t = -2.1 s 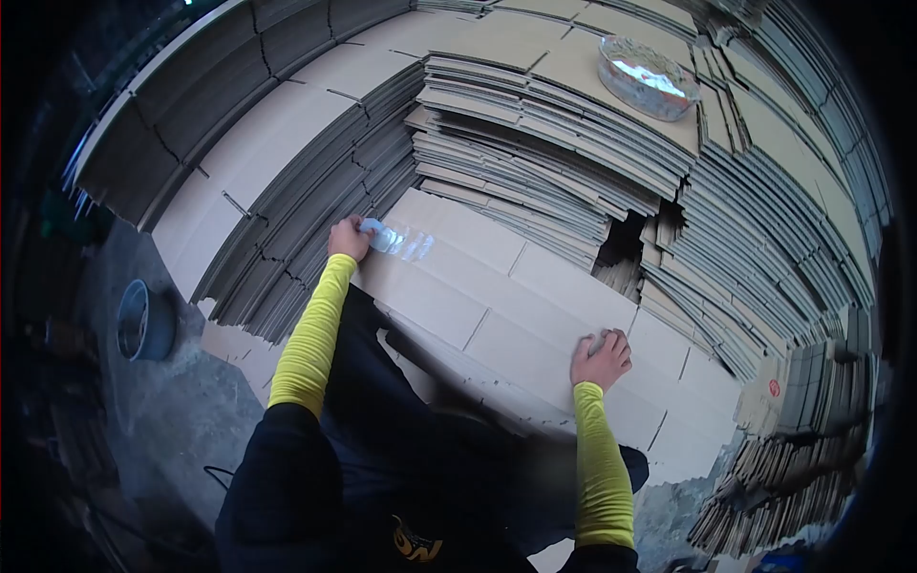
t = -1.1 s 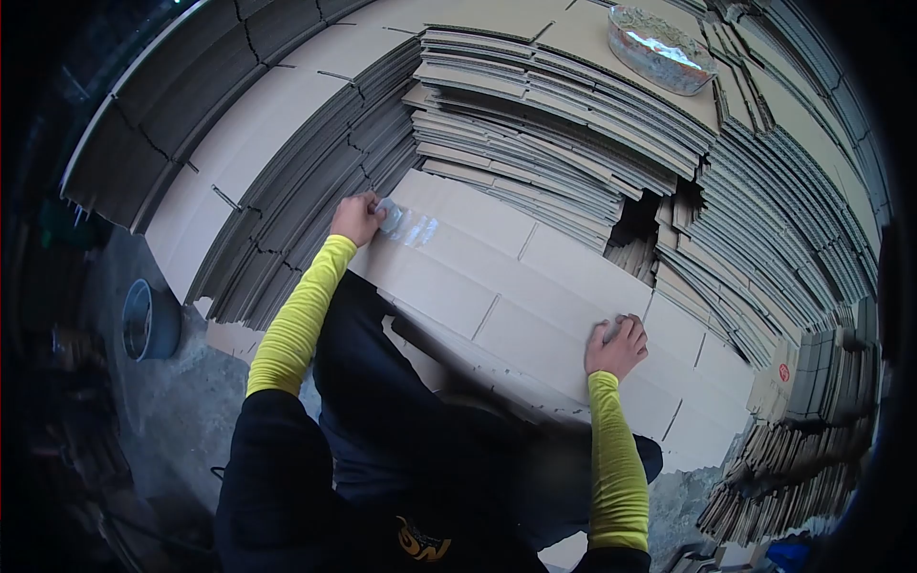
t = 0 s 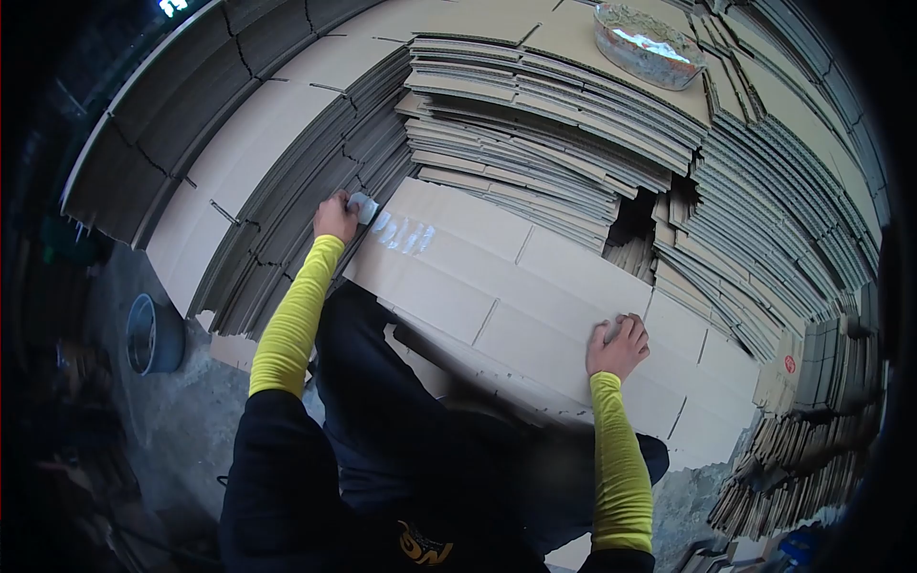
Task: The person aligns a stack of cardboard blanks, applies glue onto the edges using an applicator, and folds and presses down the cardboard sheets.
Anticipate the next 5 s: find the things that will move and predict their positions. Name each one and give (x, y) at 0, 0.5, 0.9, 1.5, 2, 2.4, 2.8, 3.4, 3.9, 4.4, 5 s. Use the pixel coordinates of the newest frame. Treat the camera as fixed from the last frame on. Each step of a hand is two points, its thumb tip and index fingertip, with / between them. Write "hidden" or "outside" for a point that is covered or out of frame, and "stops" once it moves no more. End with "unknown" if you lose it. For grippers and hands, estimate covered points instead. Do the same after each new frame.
small flat glue applicator: (362, 208) (360, 213) (359, 215) (374, 216) (378, 212) (387, 206) (378, 205) (381, 227) (389, 226) (386, 212) (405, 225)
left hand: (356, 207)/(347, 202) (354, 213)/(344, 208) (355, 213)/(345, 206) (366, 212)/(359, 204) (369, 208)/(365, 198) (378, 204)/(373, 197) (377, 204)/(370, 197) (375, 223)/(368, 218) (387, 222)/(377, 215) (390, 210)/(380, 202) (404, 222)/(394, 216)

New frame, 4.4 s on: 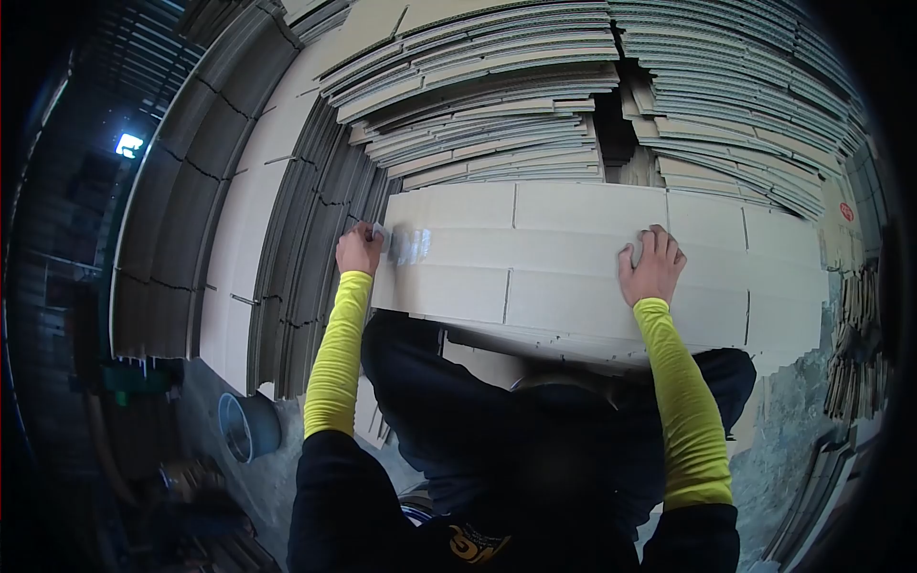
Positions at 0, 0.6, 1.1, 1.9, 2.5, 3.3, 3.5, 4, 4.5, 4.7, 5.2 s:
small flat glue applicator: (380, 236) (398, 240) (413, 243) (375, 112) hidden hidden hidden hidden hidden hidden hidden
slotted cardboard box blank: (585, 258) (585, 258) (585, 258) (585, 258) (585, 258) (585, 258) (585, 258) (621, 251) (622, 254) (620, 262) (608, 256)
left hand: (381, 233)/(371, 230) (396, 238)/(386, 236) (406, 240)/(396, 241) (361, 122)/(353, 116) outside (473, 313)/(462, 306) (472, 307)/(462, 302) (475, 311)/(436, 294) stops
right hand: (630, 249)/(644, 237) (631, 249)/(644, 236) (631, 249)/(645, 236) (629, 250)/(644, 237) (629, 249)/(644, 236) (628, 258)/(637, 246) (684, 280)/(691, 276) (774, 327)/(792, 352) (804, 329)/(822, 335) (774, 333)/(797, 322) (640, 301)/(670, 278)

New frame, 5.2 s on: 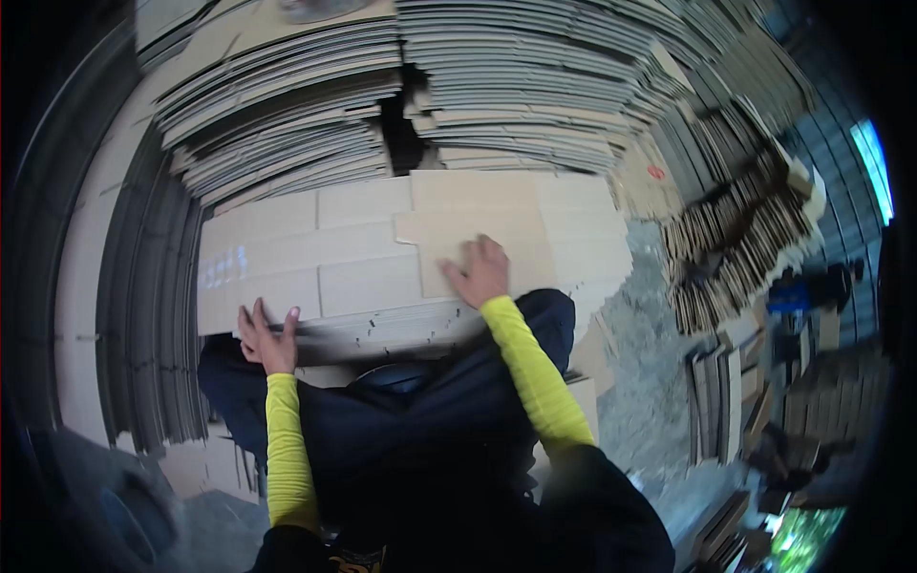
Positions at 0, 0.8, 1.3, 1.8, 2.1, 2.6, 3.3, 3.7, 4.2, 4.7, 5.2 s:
slotted cardboard box blank: (404, 244) (418, 244) (417, 243) (423, 242) (411, 255) (404, 246) (399, 246) (400, 246) (398, 244) (405, 247) (405, 246)
right hand: (437, 266)/(462, 242) (426, 276)/(451, 240) (418, 260)/(446, 231) (417, 256)/(448, 228) (417, 263)/(447, 232) (419, 269)/(447, 236) (418, 261)/(448, 231) (416, 263)/(448, 232) (449, 234)/(468, 219) (476, 224)/(506, 205) (475, 224)/(506, 204)

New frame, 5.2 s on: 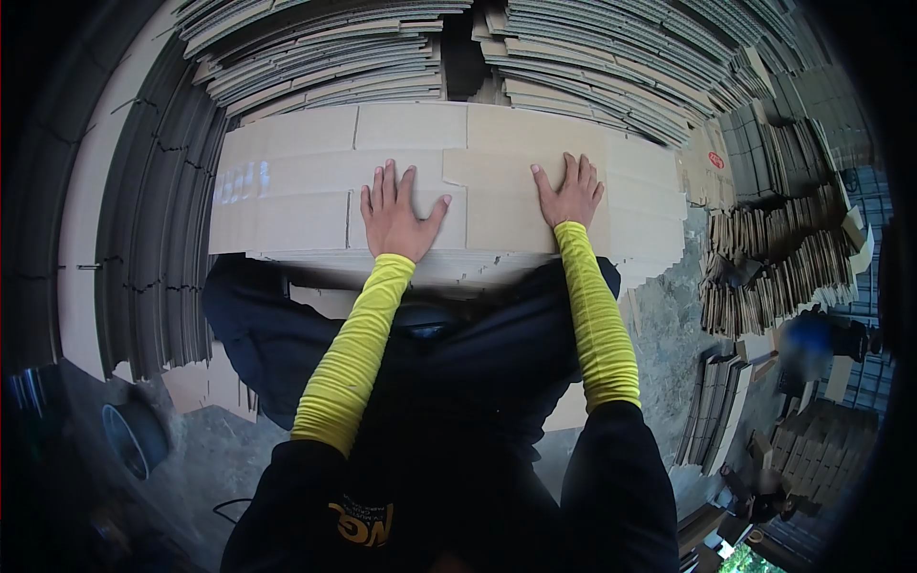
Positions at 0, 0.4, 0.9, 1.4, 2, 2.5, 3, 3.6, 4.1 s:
slotted cardboard box blank: (451, 179) (451, 180) (451, 180) (452, 180) (446, 178) (450, 177) (465, 177) stops

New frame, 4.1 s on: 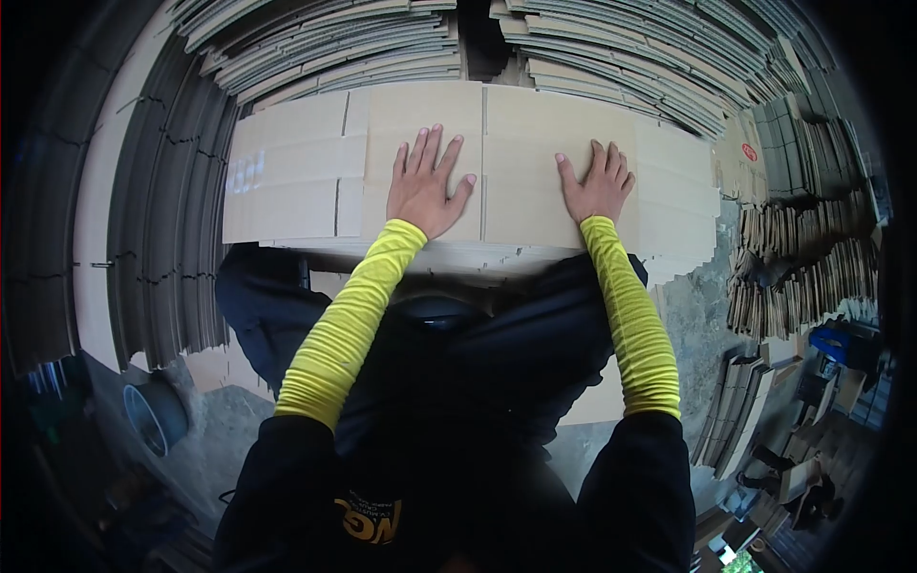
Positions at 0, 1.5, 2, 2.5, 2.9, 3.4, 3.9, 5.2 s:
right hand: (559, 160)/(599, 142) (493, 221)/(512, 193) (495, 98)/(501, 85) (495, 95)/(500, 83) (495, 94)/(503, 80) (473, 234)/(526, 197) stops

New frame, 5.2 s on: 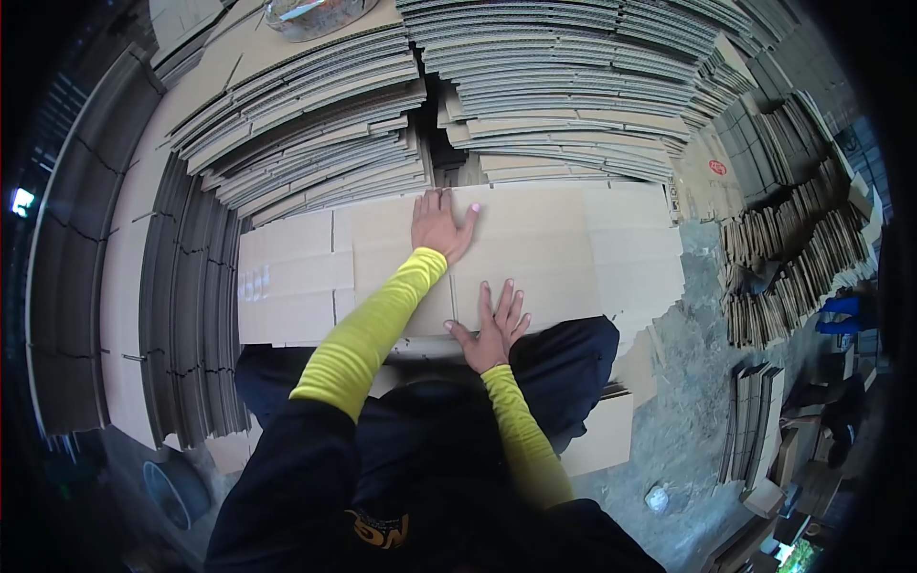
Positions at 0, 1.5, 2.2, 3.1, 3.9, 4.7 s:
slotted cardboard box blank: (470, 261) (459, 259) (457, 264) (461, 265) (464, 270) (756, 408)
right hand: (446, 326)/(486, 284) (451, 285)/(455, 261) (456, 338)/(459, 313) (460, 334)/(463, 313) (456, 337)/(456, 321) (773, 486)/(775, 474)

